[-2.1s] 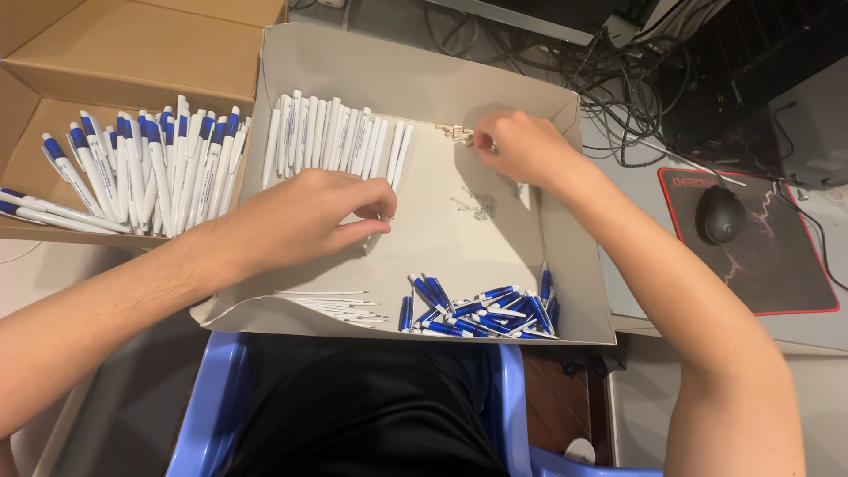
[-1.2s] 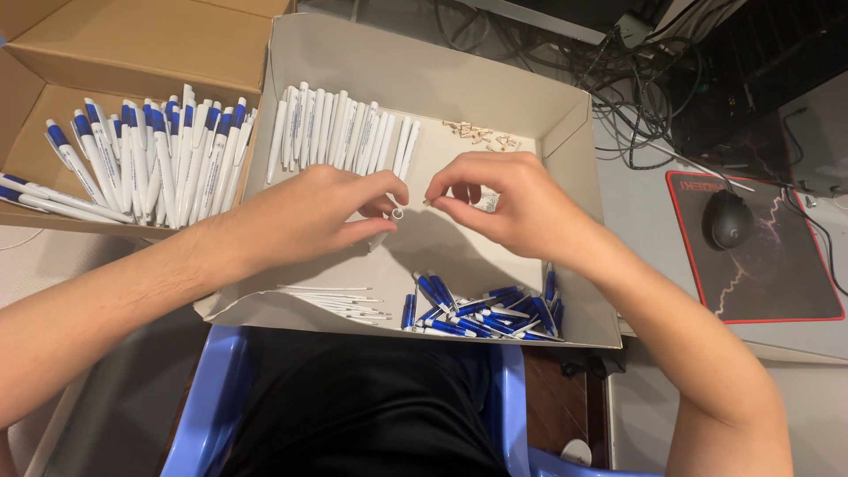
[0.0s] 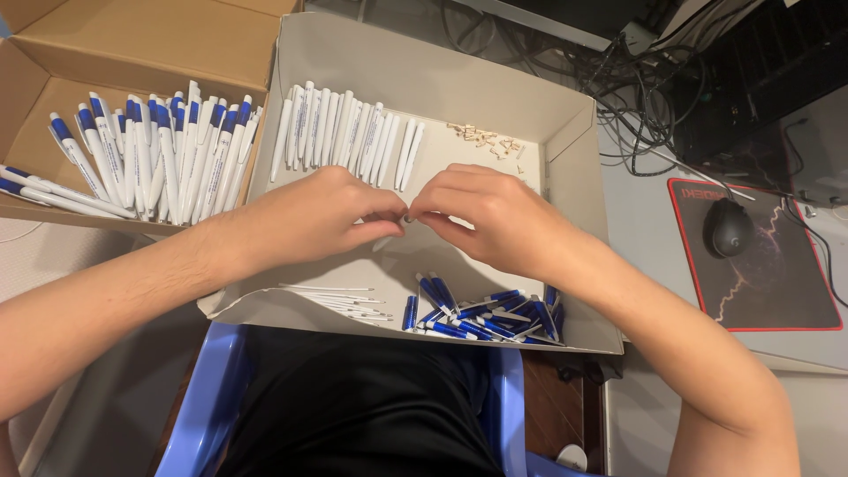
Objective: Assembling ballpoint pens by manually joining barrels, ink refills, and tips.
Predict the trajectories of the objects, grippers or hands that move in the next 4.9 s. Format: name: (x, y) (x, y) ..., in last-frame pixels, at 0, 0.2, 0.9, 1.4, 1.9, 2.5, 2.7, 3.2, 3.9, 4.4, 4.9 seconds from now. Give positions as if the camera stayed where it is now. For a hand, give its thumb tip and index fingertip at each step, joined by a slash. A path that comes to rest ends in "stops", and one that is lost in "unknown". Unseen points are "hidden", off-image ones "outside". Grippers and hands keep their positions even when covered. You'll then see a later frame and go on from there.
white pen barrel: (391, 232) (390, 232) (391, 232) (394, 226) (392, 224) (394, 227) (396, 228) (404, 221) (399, 192) (424, 211) (430, 224)
blue pen cap with white clip: (445, 291) (445, 291) (445, 291) (445, 291) (445, 291) (446, 291) (446, 289) (445, 268) (526, 197) (529, 221) (508, 231)
small beige pen plunger: (408, 217) (407, 218) (409, 216) (407, 216) (402, 214) (404, 217) (407, 219) (419, 208) (454, 195) (473, 218) hidden
left hand: (394, 233)/(402, 228) (394, 233)/(401, 231) (390, 232)/(398, 228) (390, 233)/(396, 226) (386, 233)/(395, 226) (387, 236)/(396, 231) (388, 238)/(395, 235) (396, 227)/(408, 220) (417, 201)/(422, 191) (438, 225)/(446, 207) (447, 240)/(449, 221)
right hand: (425, 214)/(413, 220) (421, 217)/(412, 222) (414, 218)/(401, 214) (515, 158)/(507, 156) (514, 172)/(505, 166) (448, 289)/(433, 275) (451, 283)/(432, 273) (453, 268)/(438, 255) (517, 209)/(533, 192) (515, 238)/(540, 227) (492, 248)/(513, 236)

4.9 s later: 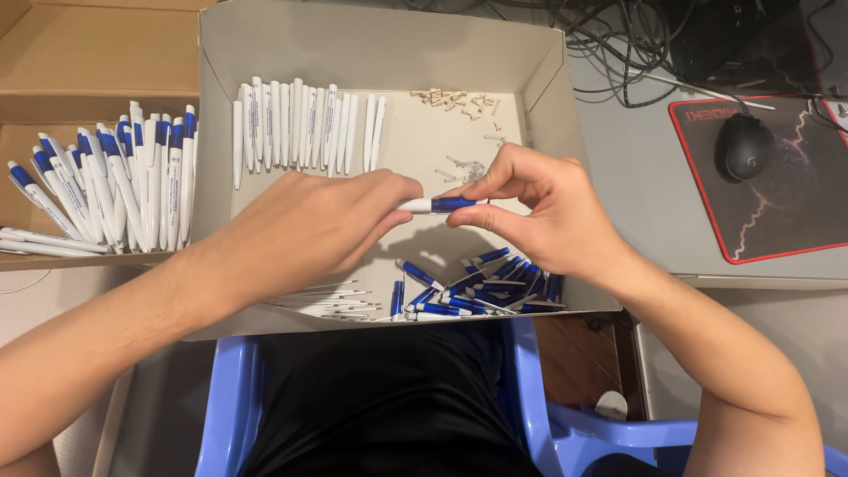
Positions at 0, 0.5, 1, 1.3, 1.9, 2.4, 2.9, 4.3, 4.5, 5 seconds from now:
white pen barrel: (384, 208) (390, 210) (383, 208) (384, 212) (381, 212) (385, 221) (383, 220) (387, 229) stops
blue pen cap with white clip: (454, 204) (454, 208) (449, 205) (454, 211) (444, 212) (452, 219) (447, 219) (452, 231) (451, 223) (445, 235)
left hand: (404, 222)/(406, 201) (417, 227)/(415, 200) (403, 213)/(406, 202) (419, 237)/(416, 198) (394, 213)/(392, 214) (411, 235)/(403, 215) (401, 228)/(402, 214) (387, 241)/(423, 215) (402, 235)/(422, 210) (410, 237)/(396, 232)
right hand: (456, 222)/(476, 205) (454, 212)/(475, 214) (450, 216)/(447, 206) (457, 209)/(457, 237) (450, 218)/(445, 213) (460, 207)/(466, 246) (450, 224)/(448, 222) (460, 220)/(475, 258) (444, 247)/(440, 216) (454, 234)/(470, 265)

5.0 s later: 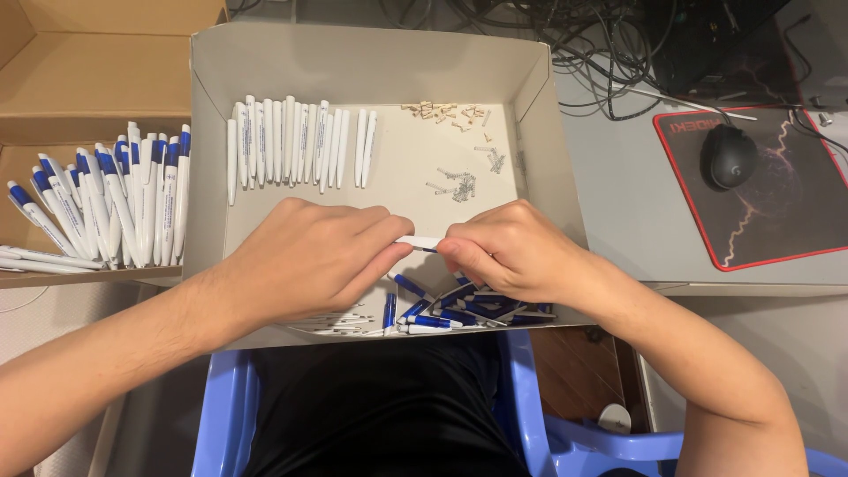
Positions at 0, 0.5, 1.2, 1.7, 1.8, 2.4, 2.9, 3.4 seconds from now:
white pen barrel: (379, 238) (382, 234) (378, 244) (377, 249) (378, 252) (135, 133) (132, 199) hidden
blue pen cap with white clip: (436, 245) (444, 239) (439, 246) (439, 255) (440, 260) (159, 83) (131, 151) (135, 151)
left hand: (402, 248)/(388, 243) (400, 247)/(409, 221) (406, 261)/(370, 250) (402, 268)/(376, 257) (406, 277)/(390, 260) (161, 139)/(117, 169) (167, 180)/(139, 156) (157, 168)/(130, 167)
right hand: (444, 244)/(461, 274) (442, 247)/(457, 252) (448, 244)/(466, 275) (455, 254)/(480, 284) (453, 260)/(479, 287) (435, 258)/(476, 269) (437, 261)/(477, 272) (436, 265)/(476, 277)

